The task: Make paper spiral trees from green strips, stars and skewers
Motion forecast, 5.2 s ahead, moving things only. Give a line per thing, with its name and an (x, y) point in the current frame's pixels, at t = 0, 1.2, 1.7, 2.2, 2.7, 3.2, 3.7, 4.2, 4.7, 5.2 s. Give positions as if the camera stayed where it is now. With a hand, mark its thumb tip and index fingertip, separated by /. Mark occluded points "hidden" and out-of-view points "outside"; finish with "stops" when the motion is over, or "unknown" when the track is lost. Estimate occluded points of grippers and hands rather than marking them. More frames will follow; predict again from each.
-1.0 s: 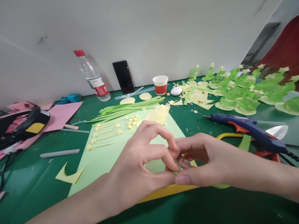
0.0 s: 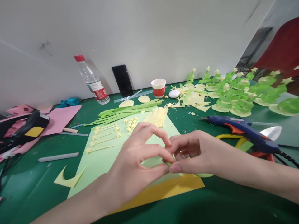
green paper strip (rolled into a coil): (202, 175) (173, 162) (173, 170) (174, 164) (170, 170) (171, 168) (175, 161) (171, 169) (177, 166) (168, 169)
left hand: (171, 158)/(172, 170) (169, 156)/(171, 168) (173, 164)/(175, 180) (173, 164)/(187, 170) (176, 169)/(168, 178) (170, 160)/(167, 175) (169, 157)/(182, 161) (172, 162)/(165, 174) (174, 162)/(186, 174) (168, 165)/(161, 175)
right hand: (165, 175)/(167, 171) (164, 179)/(172, 172) (168, 186)/(174, 178) (167, 172)/(173, 172) (167, 179)/(174, 176) (165, 176)/(169, 174) (169, 172)/(173, 170) (171, 188)/(167, 175) (169, 176)/(171, 177) (164, 184)/(169, 175)

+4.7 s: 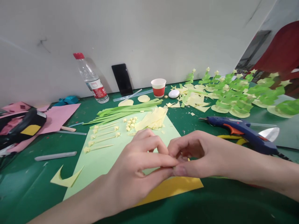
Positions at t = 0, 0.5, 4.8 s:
green paper strip (rolled into a coil): (177, 166) (168, 169) hidden
left hand: (174, 162)/(186, 174) (167, 166)/(160, 176) unknown
right hand: (168, 177)/(171, 177) (164, 185)/(168, 175) (104, 128)/(107, 125)

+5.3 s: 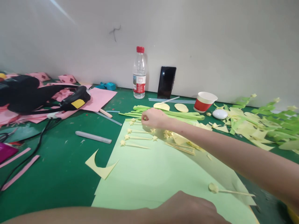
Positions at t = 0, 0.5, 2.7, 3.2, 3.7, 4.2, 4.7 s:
right hand: (140, 123)/(142, 121) (159, 122)/(161, 122) (137, 126)/(139, 123) (138, 123)/(139, 119) (146, 119)/(148, 117) unknown

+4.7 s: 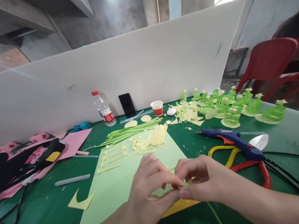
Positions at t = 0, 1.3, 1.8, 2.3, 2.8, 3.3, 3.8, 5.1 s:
green paper strip (rolled into a coil): (186, 185) (180, 198) (180, 195) (179, 192) (177, 199) (185, 199) (182, 202) (182, 199)
left hand: (189, 188)/(180, 185) (191, 190)/(182, 203) (194, 192)/(201, 204) (192, 197)/(187, 201) (182, 198)/(169, 196) (184, 197)/(200, 208) (185, 206)/(180, 205) (185, 203)/(187, 209)
right hand: (174, 194)/(174, 193) (180, 204)/(181, 200) (179, 196)/(183, 199) (176, 193)/(181, 198) (174, 207)/(175, 201) (180, 197)/(183, 197) (180, 208)/(179, 205) (180, 205)/(181, 202)

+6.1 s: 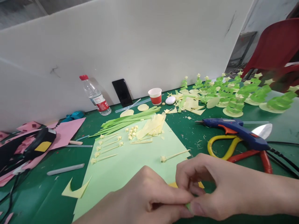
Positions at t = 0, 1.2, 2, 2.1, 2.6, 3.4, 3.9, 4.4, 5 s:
green paper strip (rolled into a coil): (188, 206) (181, 190) (173, 133) stops
skewer topped with yellow paper star: (109, 136) (109, 136) (109, 136) (109, 136) (109, 136) (110, 132) (108, 125) (110, 112) (150, 149)
skewer topped with yellow paper star: (109, 139) (109, 139) (109, 139) (109, 139) (109, 139) (110, 136) (108, 129) (107, 121) (146, 161)
left hand: (190, 210)/outside (191, 190)/(186, 196) unknown
right hand: (194, 210)/(188, 204) (178, 201)/(177, 194) (139, 117)/(141, 116) (130, 119)/(132, 116) (105, 138)/(108, 134) (106, 134)/(109, 132) (105, 128)/(108, 126) (109, 117)/(113, 121) (141, 161)/(151, 163)

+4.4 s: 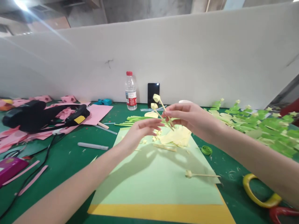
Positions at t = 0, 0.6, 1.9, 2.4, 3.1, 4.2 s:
skewer topped with yellow paper star: (164, 110) (210, 158) (217, 158) (228, 152) (248, 133) (212, 165)
skewer topped with yellow paper star: (162, 117) (205, 168) (195, 165) (194, 163) (196, 164) (204, 171)
left hand: (155, 128)/(162, 121) (210, 170)/(204, 168) (202, 165)/(197, 170) (201, 162)/(192, 169) (204, 159)/(196, 168) (212, 175)/(217, 171)
right hand: (163, 114)/(163, 118) (207, 167)/(209, 172) (209, 161)/(213, 170) (222, 152)/(222, 164) (239, 131)/(239, 140) (212, 153)/(207, 168)

